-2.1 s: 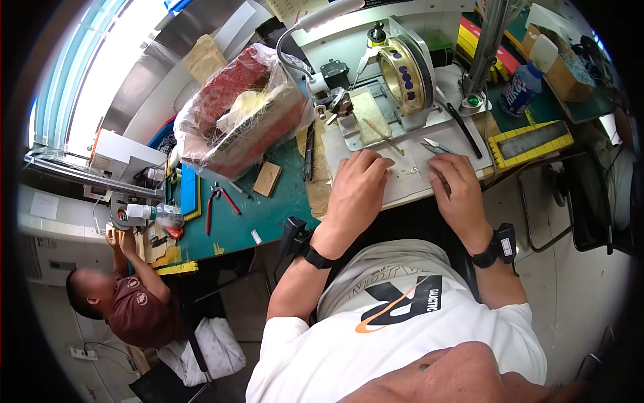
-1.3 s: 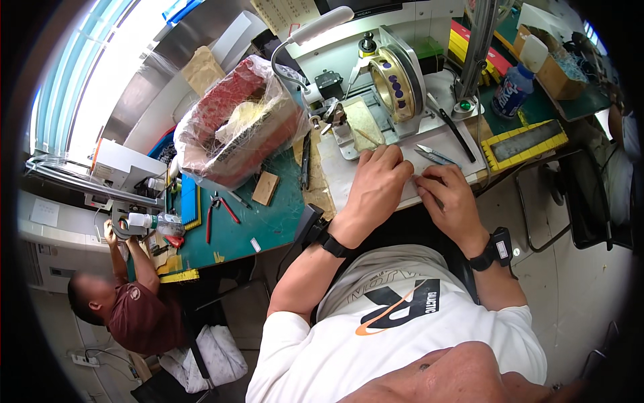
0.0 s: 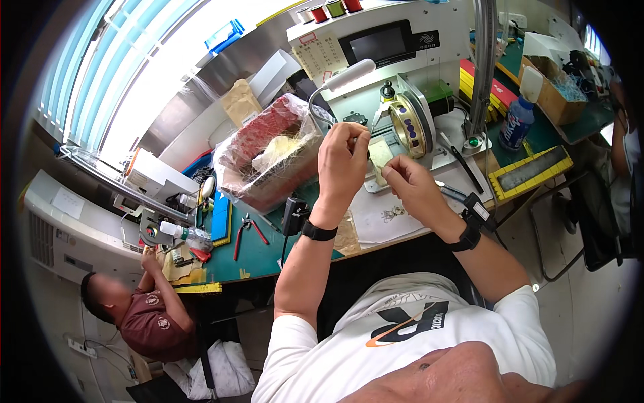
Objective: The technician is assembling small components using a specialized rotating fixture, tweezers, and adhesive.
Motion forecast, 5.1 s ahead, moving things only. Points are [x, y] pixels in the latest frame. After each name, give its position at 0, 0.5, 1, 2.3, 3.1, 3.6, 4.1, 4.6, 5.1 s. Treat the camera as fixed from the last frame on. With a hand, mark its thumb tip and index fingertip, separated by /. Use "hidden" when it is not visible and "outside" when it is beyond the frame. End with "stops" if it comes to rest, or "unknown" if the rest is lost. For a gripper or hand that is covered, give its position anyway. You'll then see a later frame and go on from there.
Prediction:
small metal guide ring: [367, 131] [364, 139] hidden [347, 158] hidden hidden [352, 152] stops
left hand: [367, 134]/[364, 137] [359, 139]/[357, 136] [361, 138]/[357, 137] [339, 158]/[348, 173] [361, 159]/[355, 149] [364, 157]/[365, 149] [348, 154]/[345, 149] [352, 158]/[354, 162] [348, 156]/[361, 158]
right hand: [384, 169]/[385, 176] [368, 138]/[367, 147] [369, 138]/[369, 146] [371, 136]/[376, 142] stops

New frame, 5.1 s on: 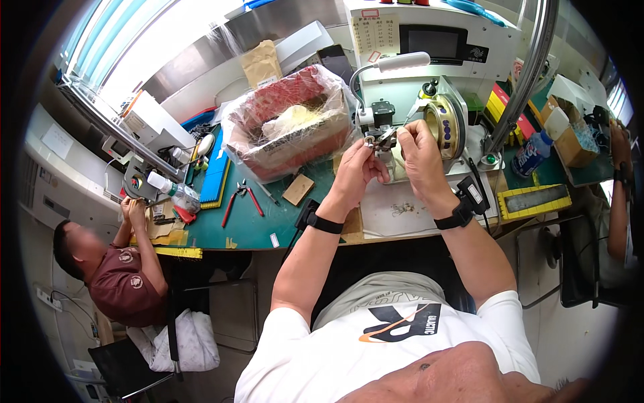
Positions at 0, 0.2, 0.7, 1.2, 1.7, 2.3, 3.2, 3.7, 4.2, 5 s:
left hand: [369, 142]/[380, 147] [370, 145]/[382, 150] [374, 140]/[368, 137] [388, 153]/[396, 147] [365, 144]/[368, 147] [364, 149]/[360, 135] [353, 141]/[355, 129] [421, 162]/[419, 138] [467, 230]/[467, 229] [458, 204]/[466, 201]
right hand: [398, 129]/[399, 136] [398, 129]/[399, 136] [396, 128]/[397, 135] [394, 129]/[395, 136] [395, 128]/[395, 135] [395, 140]/[392, 147] [549, 73]/[551, 72] [499, 155]/[493, 154] [505, 210]/[518, 195] [468, 210]/[461, 209]

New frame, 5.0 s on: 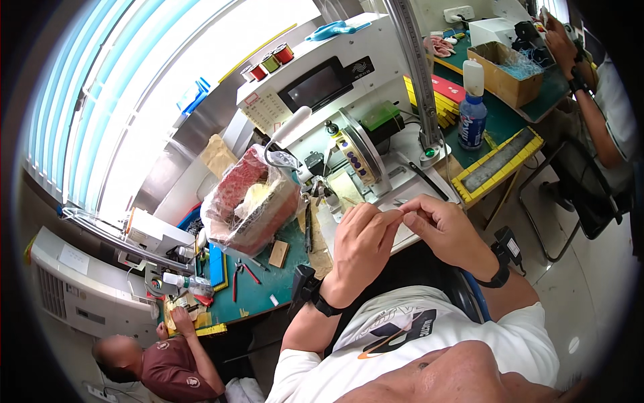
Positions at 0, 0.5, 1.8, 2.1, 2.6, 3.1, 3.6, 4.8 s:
left hand: [396, 217]/[399, 212] [327, 199]/[324, 198] [349, 180]/[336, 165] [354, 165]/[350, 159] [309, 190]/[306, 192] [309, 187]/[307, 188] [319, 198]/[316, 196] [315, 177]/[322, 172]
right hand: [407, 218]/[406, 219] [439, 186]/[440, 189] [367, 151]/[361, 150] [370, 147]/[366, 146] [439, 101]/[443, 100] [437, 132]/[439, 133] [450, 139]/[451, 124] [337, 182]/[335, 170]

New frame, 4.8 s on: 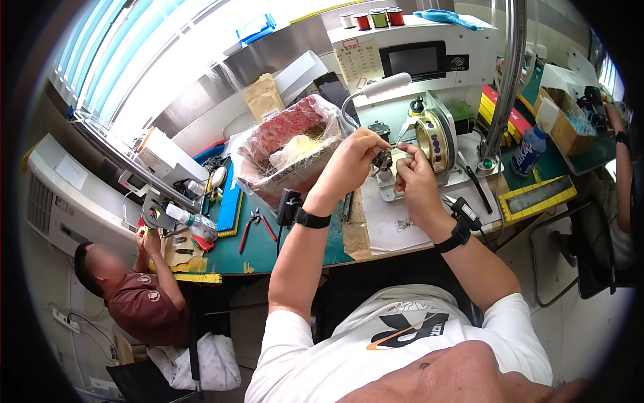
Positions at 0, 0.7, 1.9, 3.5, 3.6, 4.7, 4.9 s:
left hand: [377, 147]/[386, 144] [374, 139]/[373, 142] [387, 147]/[394, 140] [376, 164]/[382, 173] [375, 165]/[382, 172] [363, 159]/[367, 163] [355, 148]/[356, 149]
right hand: [397, 159]/[395, 147] [395, 146]/[389, 149] [392, 144]/[389, 145] [396, 146]/[399, 153] [397, 147]/[399, 153] [394, 155]/[393, 160] [393, 155]/[392, 159]

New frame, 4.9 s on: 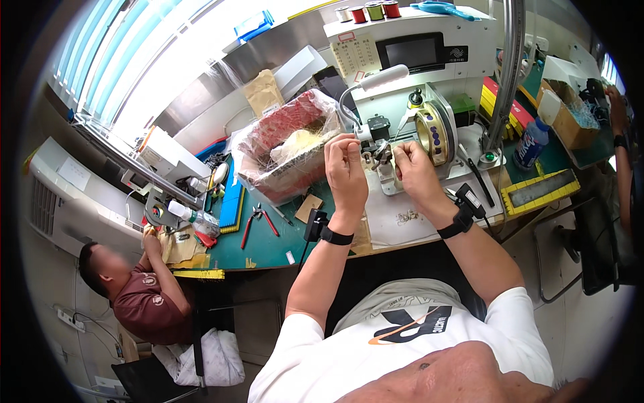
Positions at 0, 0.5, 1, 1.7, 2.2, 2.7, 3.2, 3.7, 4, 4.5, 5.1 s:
thin wooden applicator stick: hidden hidden [408, 180] [410, 183] [409, 180] [410, 170] [410, 167] [410, 200] stops
left hand: [354, 142]/[356, 143] [385, 140]/[392, 134] [384, 146]/[384, 142] [389, 153]/[390, 150] stops
right hand: [394, 148]/[393, 153] [388, 137]/[389, 138] [420, 178]/[424, 182] [506, 159]/[512, 148] [423, 193]/[429, 190] [429, 188]/[431, 188] [427, 188]/[430, 182] [508, 140]/[518, 132] [513, 144]/[513, 134] [505, 165]/[495, 154] [516, 172]/[531, 150]

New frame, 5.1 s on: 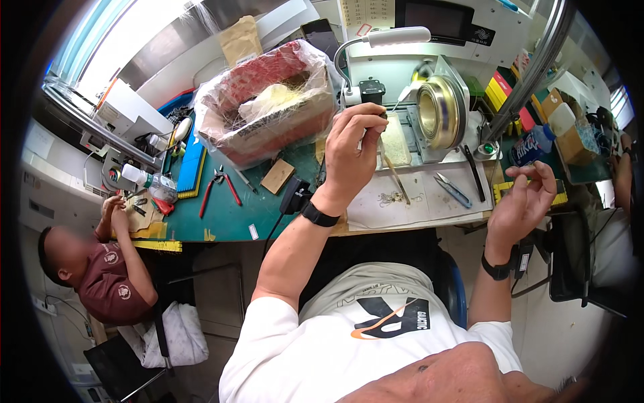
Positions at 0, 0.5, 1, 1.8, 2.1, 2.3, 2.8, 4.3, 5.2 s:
blue-gray thread snips: [453, 190] [453, 190] [453, 190] [453, 190] [450, 186] [449, 186] [474, 174] [470, 170] [403, 171]
left hand: [378, 125]/[383, 121] [379, 126]/[386, 122] [379, 126]/[385, 123] [366, 127]/[374, 123] [364, 123]/[369, 120] [362, 122]/[366, 119] [359, 122]/[364, 120] [357, 105]/[360, 107] [363, 115]/[360, 114]
right hand: [523, 177]/[542, 160] [533, 336]/[569, 295] [517, 342]/[555, 299] [472, 187]/[478, 179] [446, 196]/[452, 189] [447, 195]/[451, 192] [471, 179]/[469, 174] [463, 172]/[457, 166] [410, 184]/[388, 194]

